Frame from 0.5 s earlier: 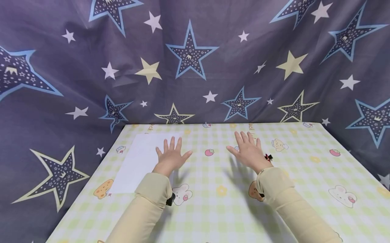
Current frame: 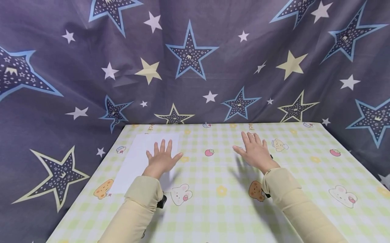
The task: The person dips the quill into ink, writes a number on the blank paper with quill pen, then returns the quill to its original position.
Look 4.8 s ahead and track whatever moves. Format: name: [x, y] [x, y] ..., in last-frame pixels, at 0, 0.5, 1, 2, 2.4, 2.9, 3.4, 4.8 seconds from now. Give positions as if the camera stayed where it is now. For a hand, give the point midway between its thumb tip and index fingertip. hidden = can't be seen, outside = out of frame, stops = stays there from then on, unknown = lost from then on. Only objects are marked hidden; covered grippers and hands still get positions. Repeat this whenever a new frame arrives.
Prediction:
white sheet of paper: [147, 161] [147, 161] [147, 161] [147, 161] [153, 161] [154, 161] [157, 162] [164, 162]
right hand: [233, 138] [238, 139] [243, 141] [251, 148] [254, 152] [260, 158] [263, 162] [264, 169]

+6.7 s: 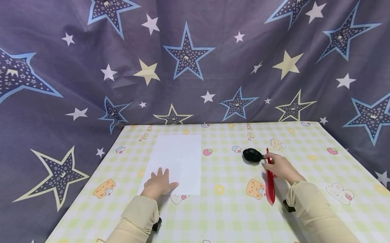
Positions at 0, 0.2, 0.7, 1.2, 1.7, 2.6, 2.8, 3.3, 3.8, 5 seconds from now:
white sheet of paper: [175, 163] [176, 163] [177, 163] [179, 164] [185, 164] [190, 165] [191, 165] [197, 166] [203, 166] [207, 165]
red feather quill pen: [270, 178] [264, 176] [254, 170] [256, 157] [272, 145] [282, 145] stops
left hand: [167, 175] [168, 176] [170, 176] [172, 176] [177, 177] [184, 178] [185, 179] [191, 179] [198, 179] [191, 180]
right hand: [257, 161] [257, 160] [260, 162] [259, 158] [260, 155] [261, 153] stops

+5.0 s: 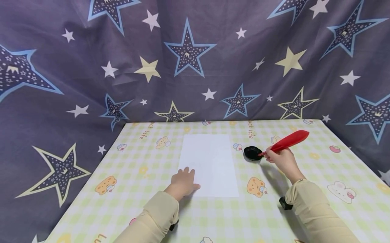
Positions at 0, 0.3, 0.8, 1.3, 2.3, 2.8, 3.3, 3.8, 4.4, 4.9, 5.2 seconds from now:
red feather quill pen: [285, 143] [285, 143] [285, 144] [285, 141] [282, 142] [281, 142] [279, 143] [281, 140] [265, 128] [253, 124] [247, 123]
left hand: [192, 177] [189, 177] [184, 175] unknown
right hand: [262, 149] [261, 149] [260, 149] [262, 147] [260, 148] [259, 149] [259, 150] [260, 148] [245, 135] [234, 132] [228, 132]

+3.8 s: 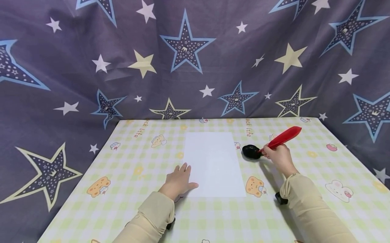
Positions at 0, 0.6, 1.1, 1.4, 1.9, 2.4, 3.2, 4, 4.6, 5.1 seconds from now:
red feather quill pen: [280, 139] [265, 127] [253, 123] [246, 122] [239, 122] [235, 123] [229, 126] stops
right hand: [259, 147] [244, 134] [233, 131] [227, 130] [222, 130] [218, 131] [214, 134] stops

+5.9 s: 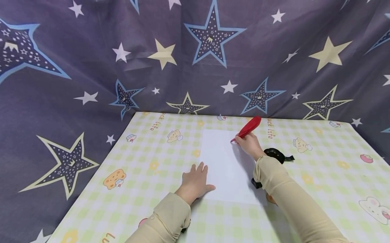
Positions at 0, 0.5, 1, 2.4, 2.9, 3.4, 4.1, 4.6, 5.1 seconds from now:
red feather quill pen: [247, 129] [246, 130] [246, 132] [245, 135] [245, 137] [245, 138] [246, 142] [246, 144] [248, 146]
right hand: [231, 137] [230, 139] [229, 140] [228, 145] [228, 147] [228, 149] [228, 152] [229, 154] [230, 156]

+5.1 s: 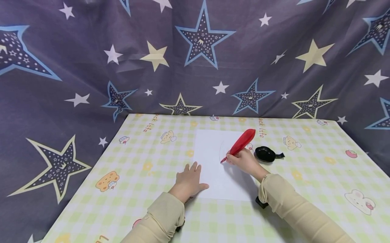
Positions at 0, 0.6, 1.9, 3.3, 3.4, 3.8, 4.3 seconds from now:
red feather quill pen: [239, 144] [241, 146] [247, 149] [254, 149] [255, 149] [257, 148] [260, 147]
right hand: [222, 155] [224, 158] [230, 162] [237, 162] [238, 162] [240, 162] [243, 160]

